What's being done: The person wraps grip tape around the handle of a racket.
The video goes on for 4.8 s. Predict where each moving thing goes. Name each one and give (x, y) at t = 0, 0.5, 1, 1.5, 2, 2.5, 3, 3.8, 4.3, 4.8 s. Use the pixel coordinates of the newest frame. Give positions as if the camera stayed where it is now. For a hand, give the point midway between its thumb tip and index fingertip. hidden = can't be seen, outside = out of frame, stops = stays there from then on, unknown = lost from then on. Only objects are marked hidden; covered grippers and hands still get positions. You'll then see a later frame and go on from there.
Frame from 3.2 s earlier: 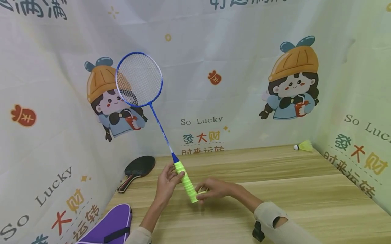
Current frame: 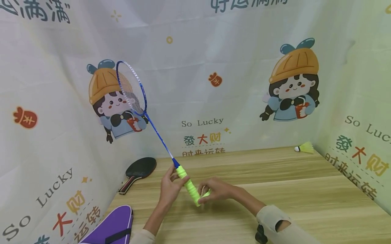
blue badminton racket: (156, 132) (154, 133) (153, 133) (153, 136) (156, 135) (152, 139) (153, 139) (149, 141) (154, 140) (170, 134)
neon yellow grip tape: (191, 187) (191, 188) (191, 188) (192, 190) (194, 192) (192, 194) (191, 194) (188, 198) (194, 197) (208, 188)
left hand: (179, 166) (179, 166) (181, 168) (177, 169) (180, 168) (178, 171) (179, 171) (177, 173) (179, 169) (176, 159)
right hand: (195, 194) (197, 193) (196, 193) (197, 196) (199, 196) (199, 197) (198, 198) (189, 198) (192, 198) (206, 190)

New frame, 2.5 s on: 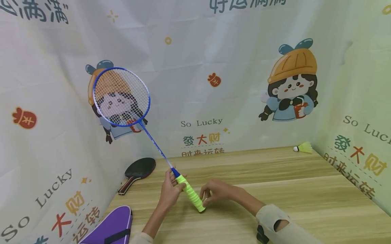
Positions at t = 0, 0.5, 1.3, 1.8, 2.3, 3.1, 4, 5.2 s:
blue badminton racket: (152, 139) (153, 139) (148, 141) (154, 140) (170, 134) (187, 137) (195, 158) (222, 182)
neon yellow grip tape: (191, 194) (191, 195) (187, 198) (193, 197) (207, 188) (233, 183) (258, 181) (280, 177)
left hand: (177, 171) (178, 171) (177, 173) (179, 169) (175, 159) (143, 134) (123, 131) (158, 186)
right hand: (198, 197) (198, 198) (188, 198) (192, 198) (206, 190) (231, 184) (257, 179) (278, 171)

